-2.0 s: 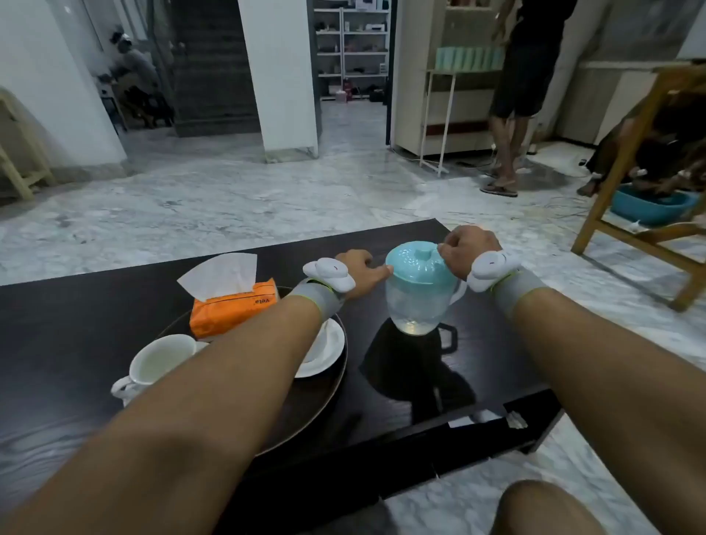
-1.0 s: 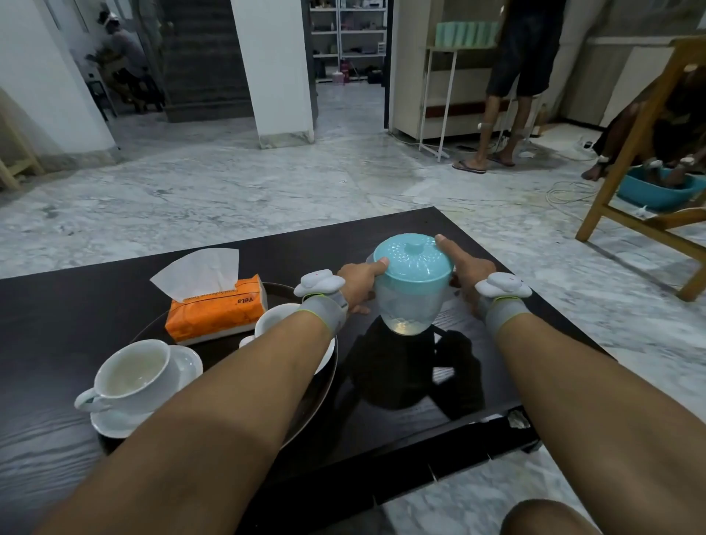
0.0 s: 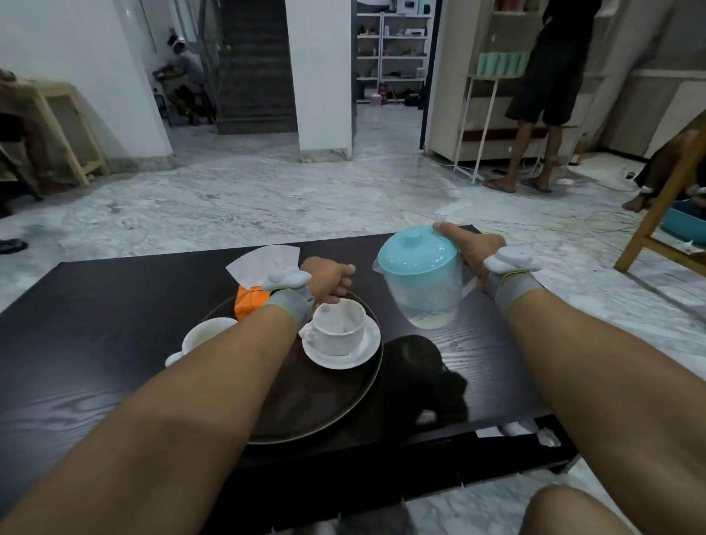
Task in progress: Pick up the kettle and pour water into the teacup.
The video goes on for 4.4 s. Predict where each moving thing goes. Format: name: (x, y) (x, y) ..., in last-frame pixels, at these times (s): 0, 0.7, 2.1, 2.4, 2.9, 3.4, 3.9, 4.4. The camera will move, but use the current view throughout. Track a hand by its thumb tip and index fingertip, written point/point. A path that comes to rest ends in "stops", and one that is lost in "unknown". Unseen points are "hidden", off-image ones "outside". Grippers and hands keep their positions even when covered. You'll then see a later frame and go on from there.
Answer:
clear plastic kettle with turquoise lid: (422, 277) (399, 289) (401, 277) (402, 273) (401, 269) stops
left hand: (353, 269)/(353, 280) (308, 333)/(312, 322) (307, 324)/(313, 315) stops
right hand: (434, 224)/(444, 247) (395, 239)/(413, 257) (378, 232)/(418, 245) (378, 227)/(418, 240) (377, 224)/(418, 236) stops

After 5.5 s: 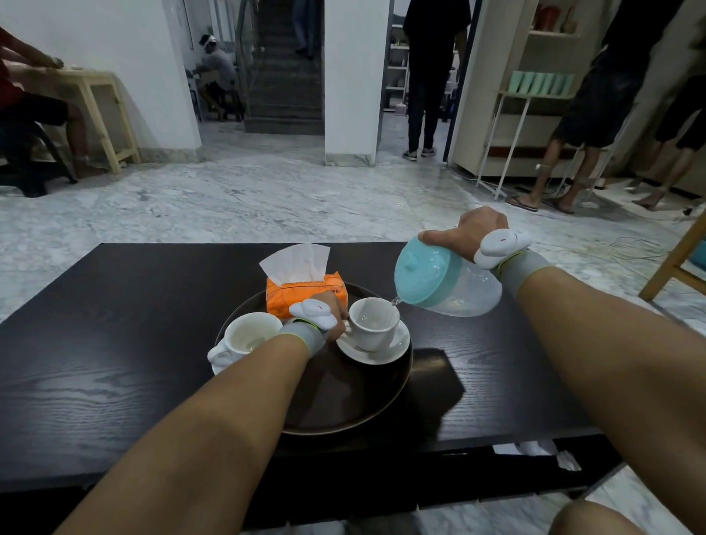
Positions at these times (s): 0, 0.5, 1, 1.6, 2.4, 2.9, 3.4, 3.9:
clear plastic kettle with turquoise lid: (446, 278) (446, 278) (446, 277) (444, 275) (445, 275) (444, 276) (441, 279) (426, 263)
left hand: (340, 323)/(347, 315) (340, 323)/(349, 314) (342, 322)/(346, 316) (342, 324)/(344, 317) (340, 322)/(344, 317) (342, 322)/(345, 317) (340, 324)/(342, 319) (335, 313)/(332, 312)
right hand: (419, 233)/(462, 245) (418, 233)/(461, 246) (419, 232)/(461, 245) (416, 232)/(462, 243) (417, 232)/(459, 242) (416, 234)/(459, 244) (418, 232)/(458, 245) (412, 212)/(441, 233)

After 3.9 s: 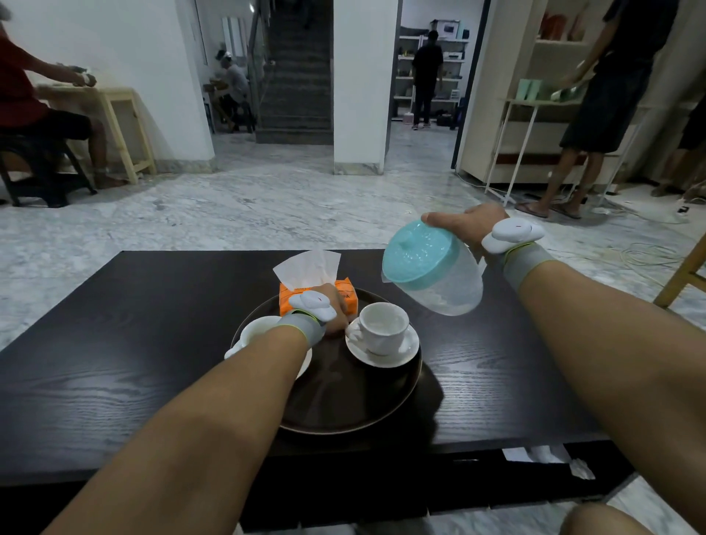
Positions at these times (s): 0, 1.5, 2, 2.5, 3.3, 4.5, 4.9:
clear plastic kettle with turquoise lid: (434, 268) (318, 280) (310, 283) (311, 280) stops
left hand: (346, 317)/(342, 316) (230, 366)/(241, 353) (230, 352)/(240, 345) (234, 346)/(242, 341) (230, 340)/(241, 339) (238, 337)/(240, 332) (239, 338)/(241, 332)
right hand: (419, 219)/(447, 239) (284, 234)/(331, 242) (275, 241)/(323, 243) stops

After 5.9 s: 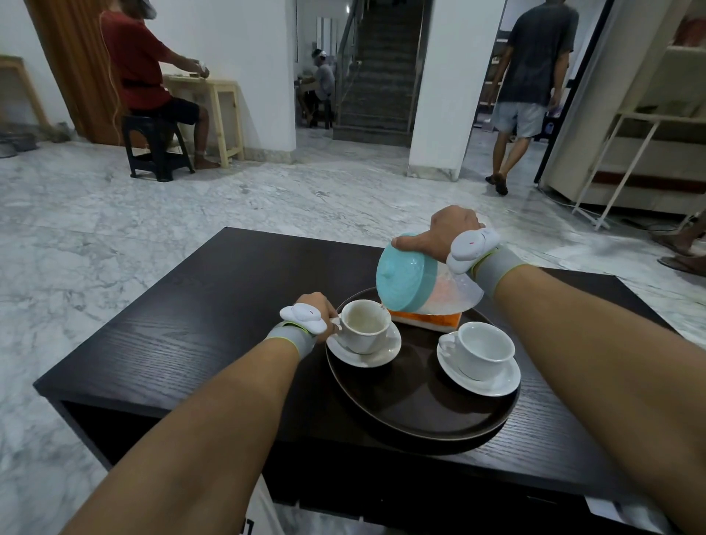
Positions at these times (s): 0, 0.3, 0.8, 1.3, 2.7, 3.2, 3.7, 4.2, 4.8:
clear plastic kettle with turquoise lid: (426, 280) (425, 281) (425, 280) (423, 280) (419, 278) (418, 278) (417, 278) (422, 278) (450, 269)
right hand: (393, 236)/(439, 243) (392, 237)/(437, 242) (391, 238)/(437, 243) (387, 237)/(434, 242) (384, 239)/(428, 242) (382, 240)/(428, 242) (383, 238)/(428, 240) (400, 228)/(444, 241) (446, 208)/(471, 240)

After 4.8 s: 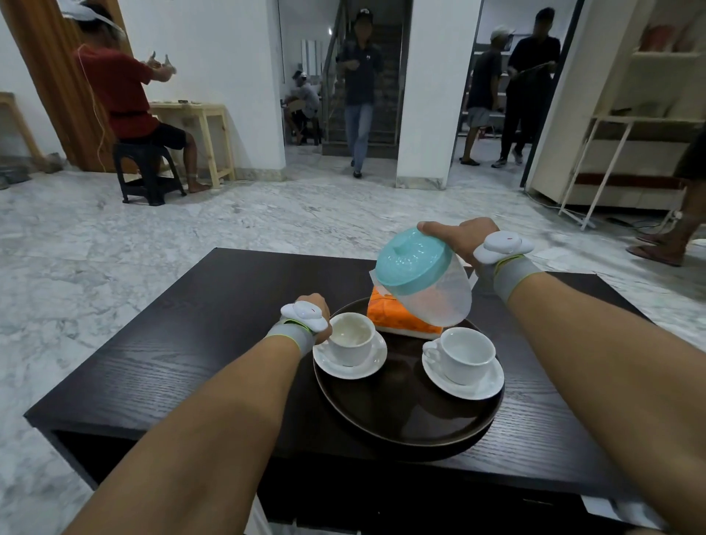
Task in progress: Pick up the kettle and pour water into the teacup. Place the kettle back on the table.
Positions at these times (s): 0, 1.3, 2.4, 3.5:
clear plastic kettle with turquoise lid: (425, 278) (560, 299) (584, 341) (597, 344)
left hand: (319, 327)/(327, 329) (524, 316)/(516, 303) (567, 355)/(549, 344) (542, 334)/(521, 318)
right hand: (416, 221)/(444, 250) (595, 241)/(598, 273) (632, 295)/(624, 321) (609, 285)/(610, 300)

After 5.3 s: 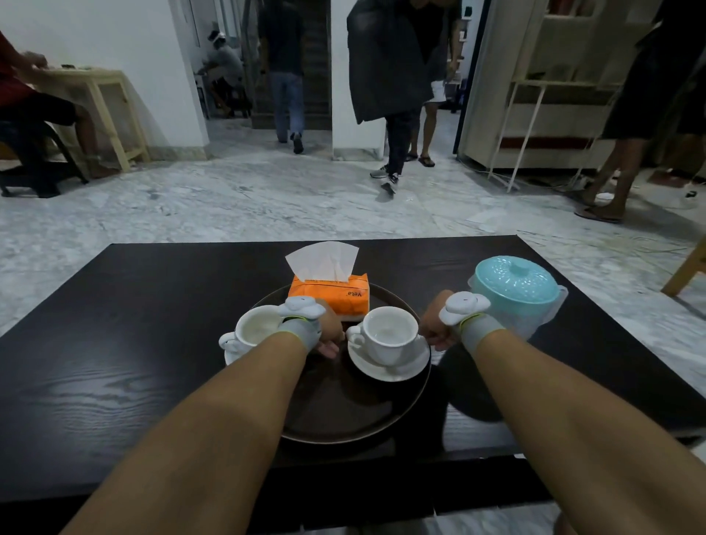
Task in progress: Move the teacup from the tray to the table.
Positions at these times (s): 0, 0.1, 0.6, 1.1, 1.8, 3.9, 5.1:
white teacup with saucer: (388, 341) (389, 341) (388, 342) (388, 339) (385, 313) (388, 244) hidden
left hand: (340, 337)/(337, 335) (341, 343)/(339, 340) (350, 347)/(348, 348) (352, 345)/(351, 346) (345, 319)/(344, 315) (364, 247)/(367, 244) unknown
right hand: (425, 331)/(429, 330) (425, 337)/(429, 339) (421, 350)/(430, 342) (421, 345)/(428, 345) (420, 321)/(421, 316) (410, 241)/(416, 244) unknown

